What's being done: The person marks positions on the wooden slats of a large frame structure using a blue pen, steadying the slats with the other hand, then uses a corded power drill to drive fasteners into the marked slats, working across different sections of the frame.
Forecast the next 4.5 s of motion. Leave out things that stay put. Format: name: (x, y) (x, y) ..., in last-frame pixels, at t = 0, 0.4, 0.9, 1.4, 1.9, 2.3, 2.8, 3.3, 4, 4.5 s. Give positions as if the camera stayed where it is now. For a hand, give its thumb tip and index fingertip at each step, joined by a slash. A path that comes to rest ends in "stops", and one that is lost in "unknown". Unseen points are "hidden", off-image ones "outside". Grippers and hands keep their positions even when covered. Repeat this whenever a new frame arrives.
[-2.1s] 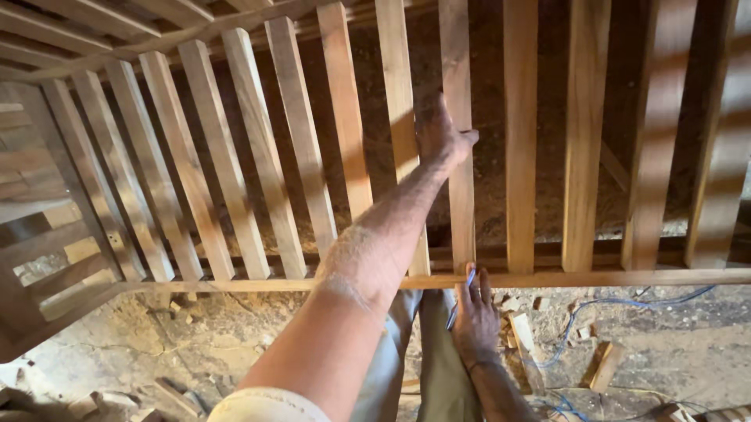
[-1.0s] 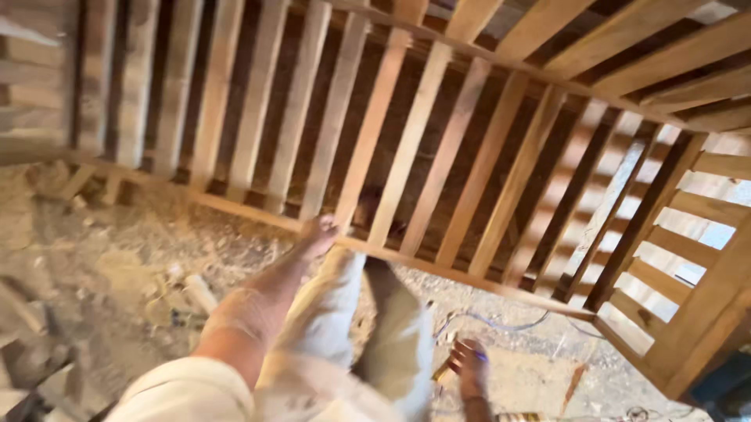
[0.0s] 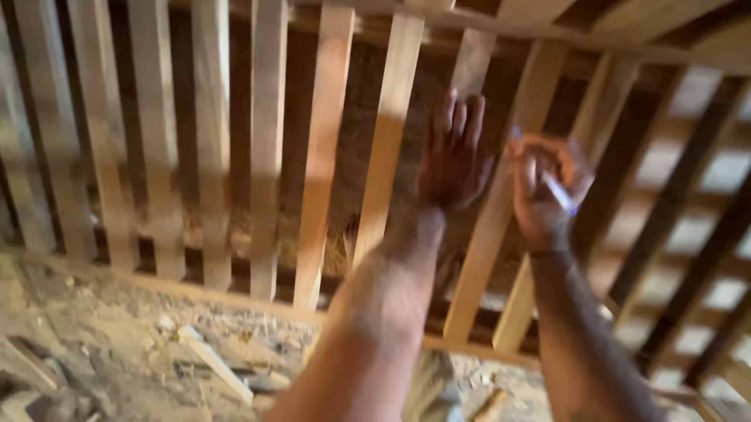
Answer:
blue ballpoint pen: (552, 185) (543, 91) (530, 84) (531, 82) (538, 86) (502, 84) (497, 78) (498, 77) (573, 115) (564, 101)
left hand: (499, 155)/(482, 96) (490, 168)/(475, 108) (491, 170)/(474, 113) (491, 165)/(476, 108) (490, 169)/(477, 112) (484, 168)/(476, 126) (489, 168)/(476, 123) (488, 164)/(475, 124) (502, 168)/(478, 112) (514, 178)/(476, 111)
right hand: (522, 152)/(526, 148) (519, 56)/(520, 61) (510, 56)/(512, 58) (512, 55)/(513, 56) (509, 61)/(509, 56) (483, 54)/(481, 48) (480, 50)/(480, 46) (479, 47)/(480, 42) (537, 70)/(542, 67) (551, 70)/(553, 68)

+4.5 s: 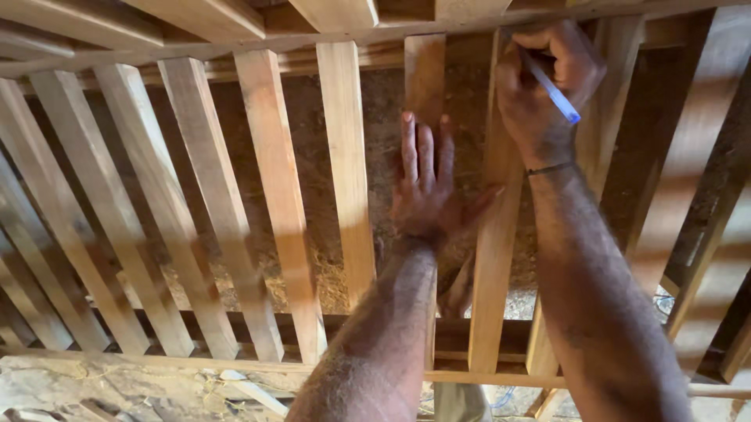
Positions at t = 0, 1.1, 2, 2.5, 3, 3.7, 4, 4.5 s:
blue ballpoint pen: (547, 84) (548, 84) (615, 64) (609, 62) (609, 63) (746, 79) outside (732, 49)
left hand: (506, 186)/(442, 119) (507, 185)/(443, 118) (503, 187)/(439, 121) (501, 189)/(438, 120) (500, 188)/(440, 120) (496, 189)/(434, 119) (525, 186)/(484, 122) (651, 188)/(644, 114)
right hand: (521, 49)/(523, 47) (519, 46)/(522, 41) (572, 40)/(573, 35) (572, 39)/(570, 34) (570, 41)/(569, 34) (677, 42)/(688, 47) (717, 92)/(721, 102) (682, 36)/(684, 38)

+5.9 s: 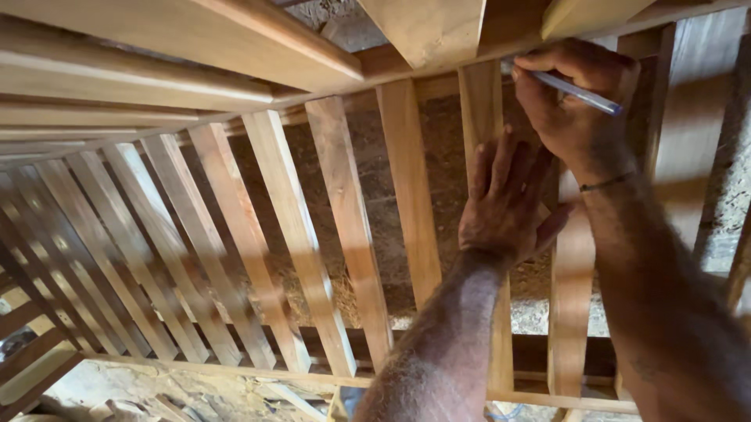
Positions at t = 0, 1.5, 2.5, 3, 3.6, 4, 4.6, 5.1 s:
blue ballpoint pen: (568, 88) (516, 103) (520, 100) (654, 73) (647, 71) (651, 71) (650, 71) (750, 54)
left hand: (570, 211)/(545, 149) (559, 217)/(550, 152) (555, 210)/(551, 149) (575, 208)/(568, 139) (575, 208)/(569, 140) (573, 207)/(568, 142) stops
right hand: (521, 68)/(526, 64) (479, 76)/(481, 74) (479, 77)/(481, 75) (599, 49)/(603, 51) (598, 48)/(597, 46) (599, 49)/(596, 48) (595, 50)/(598, 46) (667, 28)/(672, 27)

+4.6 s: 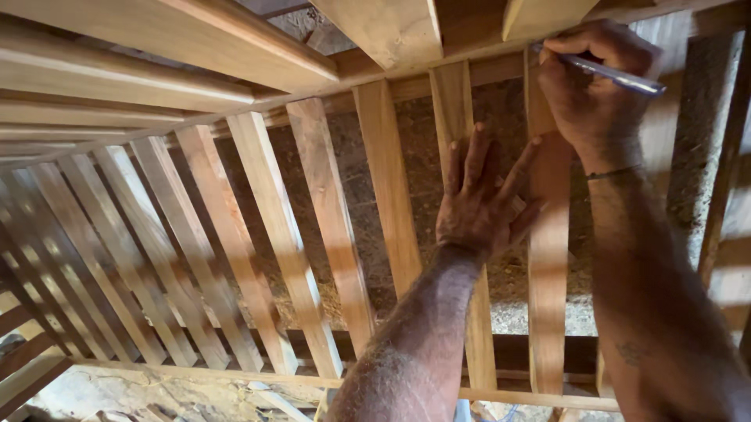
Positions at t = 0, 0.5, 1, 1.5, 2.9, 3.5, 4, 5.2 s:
blue ballpoint pen: (603, 71) (689, 54) (662, 61) (656, 62) (720, 59) (717, 57) outside outside
right hand: (552, 52)/(555, 50) (614, 31)/(618, 30) (608, 42)/(611, 42) (602, 37)/(610, 37) (674, 26)/(668, 19) (664, 18)/(658, 22) (739, 18)/outside (729, 3)/(736, 7)

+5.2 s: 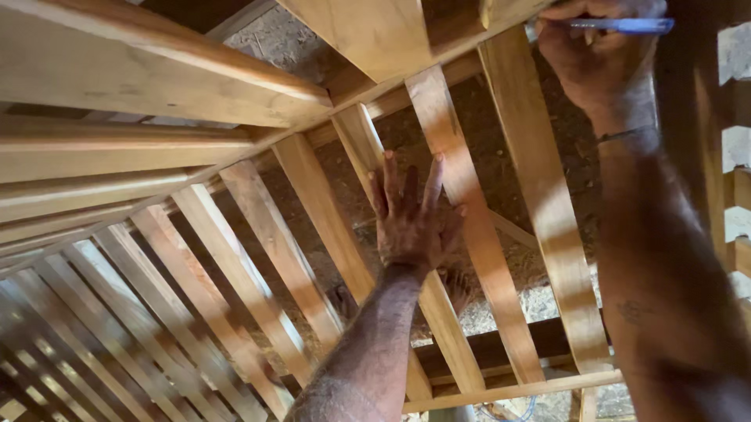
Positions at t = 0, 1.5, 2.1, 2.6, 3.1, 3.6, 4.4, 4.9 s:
blue ballpoint pen: (610, 25) (671, 10) (683, 8) (675, 5) (677, 4) (709, 2) (706, 2) (712, 2)
right hand: (545, 16)/(551, 18) outside (616, 1)/outside outside outside outside outside outside

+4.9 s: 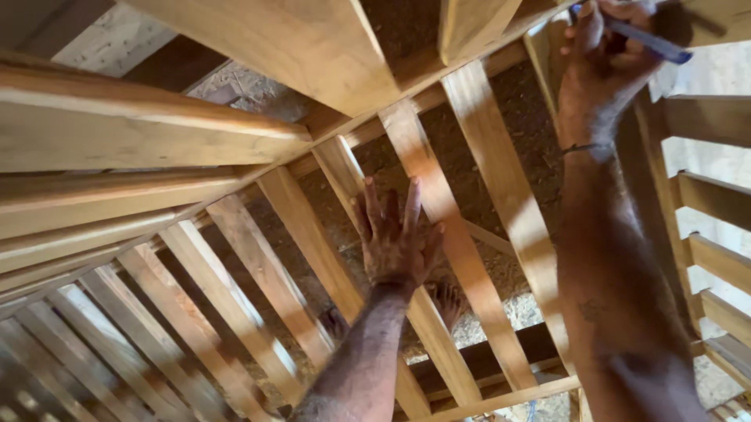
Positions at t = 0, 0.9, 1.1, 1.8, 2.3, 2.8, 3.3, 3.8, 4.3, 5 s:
blue ballpoint pen: (636, 34) (636, 26) (664, 47) outside outside outside outside outside stops
left hand: (442, 227)/(415, 179) (442, 224)/(413, 177) (442, 225)/(414, 177) (435, 225)/(406, 180) outside/(320, 388) outside/(356, 416) outside outside outside (683, 406)/outside
right hand: (587, 3)/outside (590, 5)/outside outside/(628, 11) outside outside outside outside outside outside outside

